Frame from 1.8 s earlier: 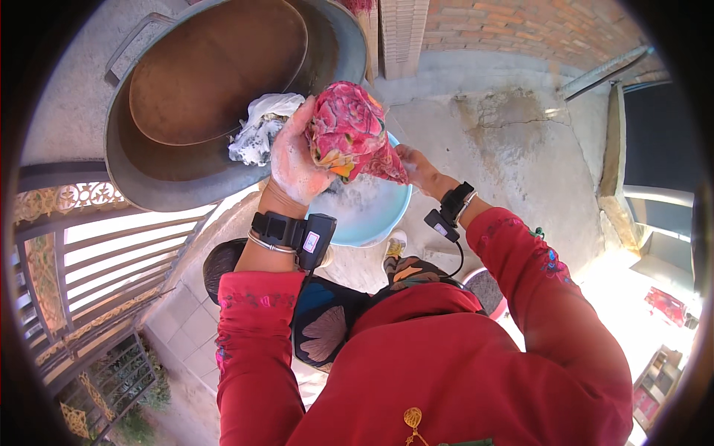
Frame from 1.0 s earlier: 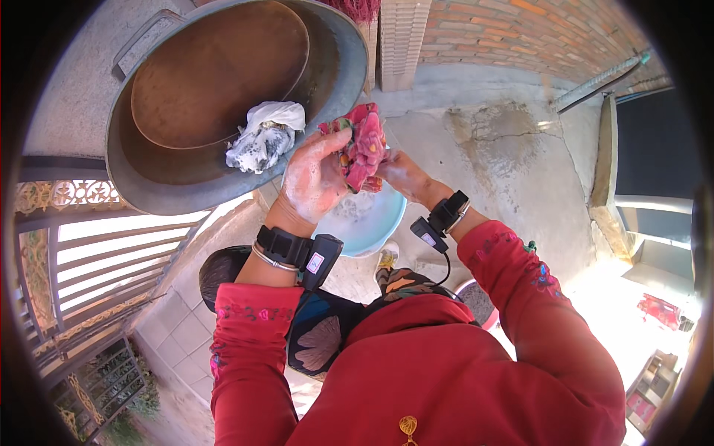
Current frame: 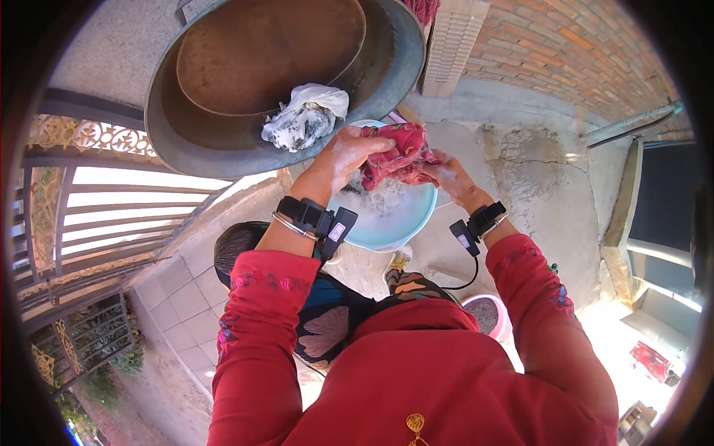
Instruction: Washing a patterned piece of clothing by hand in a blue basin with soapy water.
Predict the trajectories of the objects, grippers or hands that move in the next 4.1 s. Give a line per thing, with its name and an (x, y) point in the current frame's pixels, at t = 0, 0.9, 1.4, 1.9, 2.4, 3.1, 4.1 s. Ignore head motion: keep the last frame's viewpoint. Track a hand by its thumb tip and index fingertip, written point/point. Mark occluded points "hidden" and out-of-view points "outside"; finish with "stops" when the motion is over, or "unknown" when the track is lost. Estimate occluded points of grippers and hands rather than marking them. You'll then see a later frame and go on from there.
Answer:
red floral patterned cloth: (396, 155) (389, 190) (382, 180) (373, 169) (388, 158) (386, 169) (381, 186)
left hand: (391, 142)/(392, 141) (384, 210)/(387, 192) (383, 190)/(381, 187) (376, 179)/(383, 173) (380, 167)/(394, 163) (383, 171)/(398, 166) (388, 182)/(396, 178)
right hand: (416, 166)/(412, 162) (399, 209)/(397, 191) (402, 194)/(400, 186) (373, 188)/(375, 171) (382, 173)/(386, 155) (381, 183)/(384, 169) (375, 192)/(376, 179)

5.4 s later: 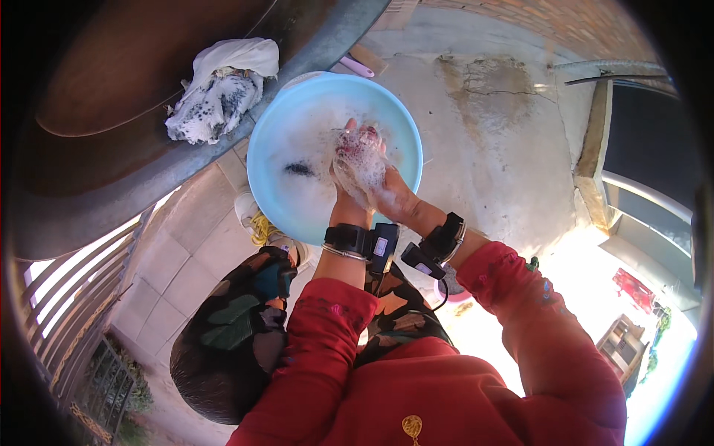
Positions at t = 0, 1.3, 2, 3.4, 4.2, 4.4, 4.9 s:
red floral patterned cloth: (358, 147) (351, 143) (373, 146) (351, 158) (348, 144) (377, 146) (378, 145)
left hand: (378, 144)/(380, 128) (346, 136)/(363, 122) (355, 132)/(377, 118) (340, 143)/(359, 128) (338, 132)/(351, 119) (365, 130)/(377, 114) (363, 127)/(377, 112)
right hand: (354, 169)/(350, 147) (342, 162)/(337, 138) (359, 146)/(354, 120) (349, 171)/(339, 148) (347, 151)/(334, 129) (359, 134)/(350, 115) (363, 131)/(357, 114)

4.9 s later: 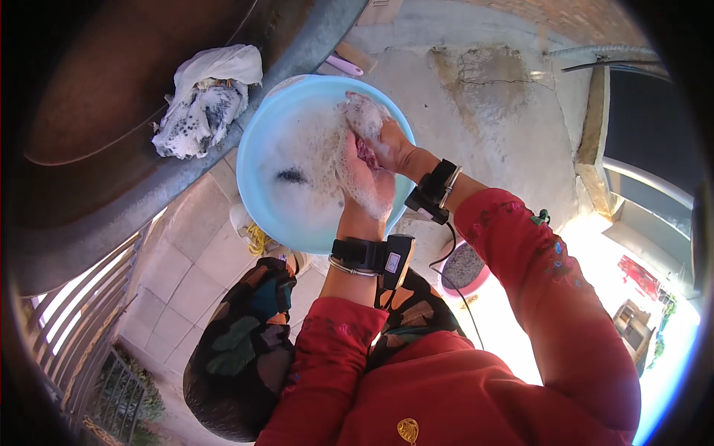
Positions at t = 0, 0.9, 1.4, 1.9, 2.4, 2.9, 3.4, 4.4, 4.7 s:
red floral patterned cloth: (365, 151) (383, 144) (380, 133) (376, 121) hidden hidden hidden (385, 115) (367, 112)
left hand: (347, 134)/(362, 115) (355, 125)/(372, 110) (359, 116)/(373, 104) (363, 111)/(373, 106) (402, 111)/(378, 92) (467, 115)/(435, 75) (486, 124)/(441, 78) (332, 114)/(347, 110) (346, 116)/(357, 99)
right hand: (348, 137)/(341, 120) (359, 120)/(348, 104) (373, 126)/(360, 102) (378, 156)/(363, 120) (384, 140)/(374, 103) (432, 116)/(419, 95) (449, 100)/(429, 94) (419, 70)/(386, 82) (389, 94)/(371, 90)

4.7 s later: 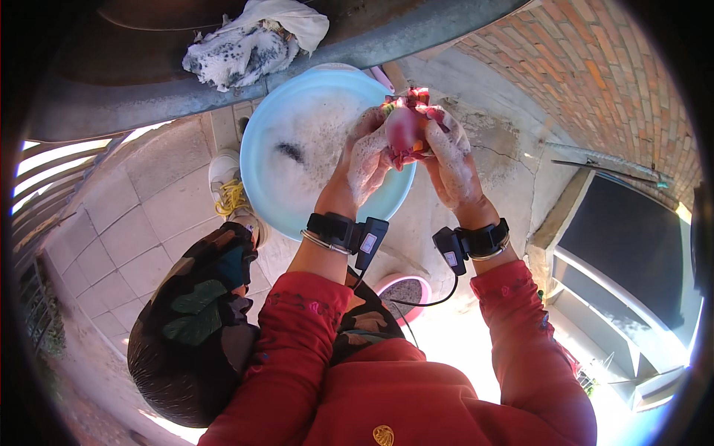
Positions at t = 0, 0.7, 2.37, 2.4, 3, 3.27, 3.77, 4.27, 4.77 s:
red floral patterned cloth: (408, 126) (384, 129) (346, 144) (344, 145) (365, 135) (375, 134) (345, 143) (361, 142) (374, 131)
left hand: (391, 120)/(401, 111) (370, 118)/(373, 115) (332, 127)/(361, 118) (338, 128)/(364, 119) (350, 128)/(368, 122) (371, 131)/(383, 126) (341, 134)/(362, 126) (383, 155)/(370, 129) (336, 105)/(362, 105)
right hand: (439, 121)/(422, 110) (381, 136)/(394, 115) (343, 154)/(349, 129) (349, 149)/(354, 125) (360, 145)/(360, 126) (371, 129)/(371, 117) (342, 159)/(346, 134) (362, 148)/(362, 131) (399, 128)/(398, 105)

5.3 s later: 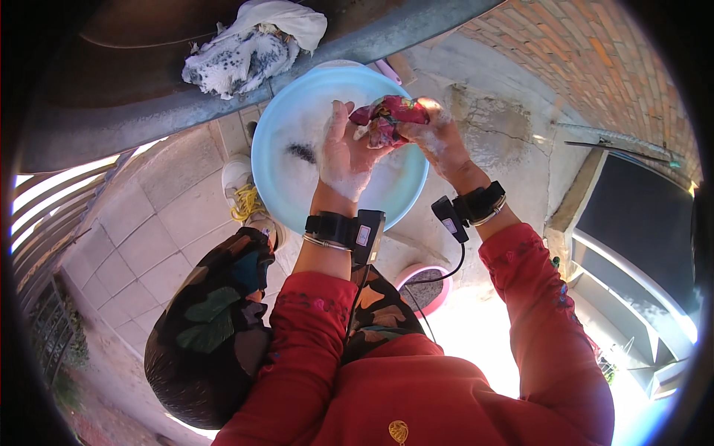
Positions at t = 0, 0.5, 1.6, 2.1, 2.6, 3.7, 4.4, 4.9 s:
red floral patterned cloth: (388, 118) (390, 127) (382, 141) (395, 126) (386, 130) (405, 125) (410, 134) (413, 141)
left hand: (340, 106)/(367, 105) (366, 117)/(376, 111) (398, 145)/(388, 125) (376, 116)/(383, 107) (372, 127)/(390, 123) (387, 121)/(402, 112) (368, 128)/(391, 114) (384, 116)/(402, 104)
right hand: (398, 127)/(399, 110) (376, 108)/(382, 107) (373, 135)/(369, 126) (388, 108)/(383, 109) (369, 132)/(370, 123) (387, 131)/(388, 120) (383, 144)/(373, 118) (400, 106)/(388, 92)

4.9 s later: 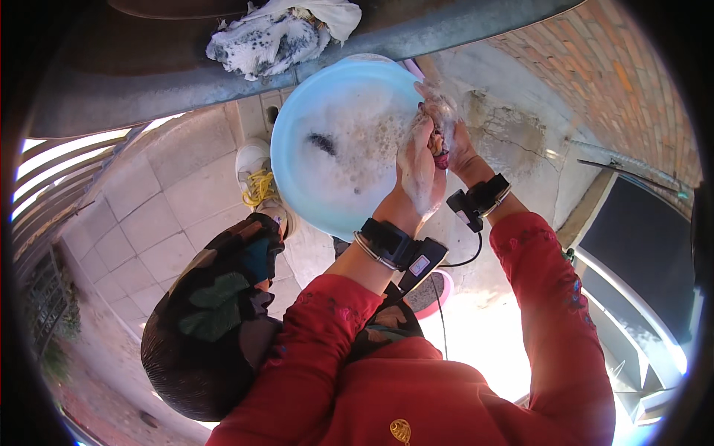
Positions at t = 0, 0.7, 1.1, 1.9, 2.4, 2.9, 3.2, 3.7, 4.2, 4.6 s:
red floral patterned cloth: (437, 145) (425, 141) (431, 145) hidden hidden hidden (451, 136) (438, 138) (419, 131) (425, 141)
left hand: (412, 117)/(429, 107) (409, 120)/(427, 112) (413, 122)/(434, 115) (400, 112)/(433, 117) (475, 155)/(478, 149) (479, 164)/(477, 166) (448, 119)/(459, 118) (410, 106)/(421, 107) (346, 92)/(364, 86) (391, 81)/(413, 82)
right hand: (428, 108)/(416, 94) (420, 111)/(409, 96) (424, 116)/(410, 102) (413, 131)/(403, 115) (436, 141)/(432, 114) (435, 142)/(435, 113) (457, 115)/(439, 105) (465, 150)/(452, 134) (495, 163)/(491, 158) (466, 194)/(472, 164)

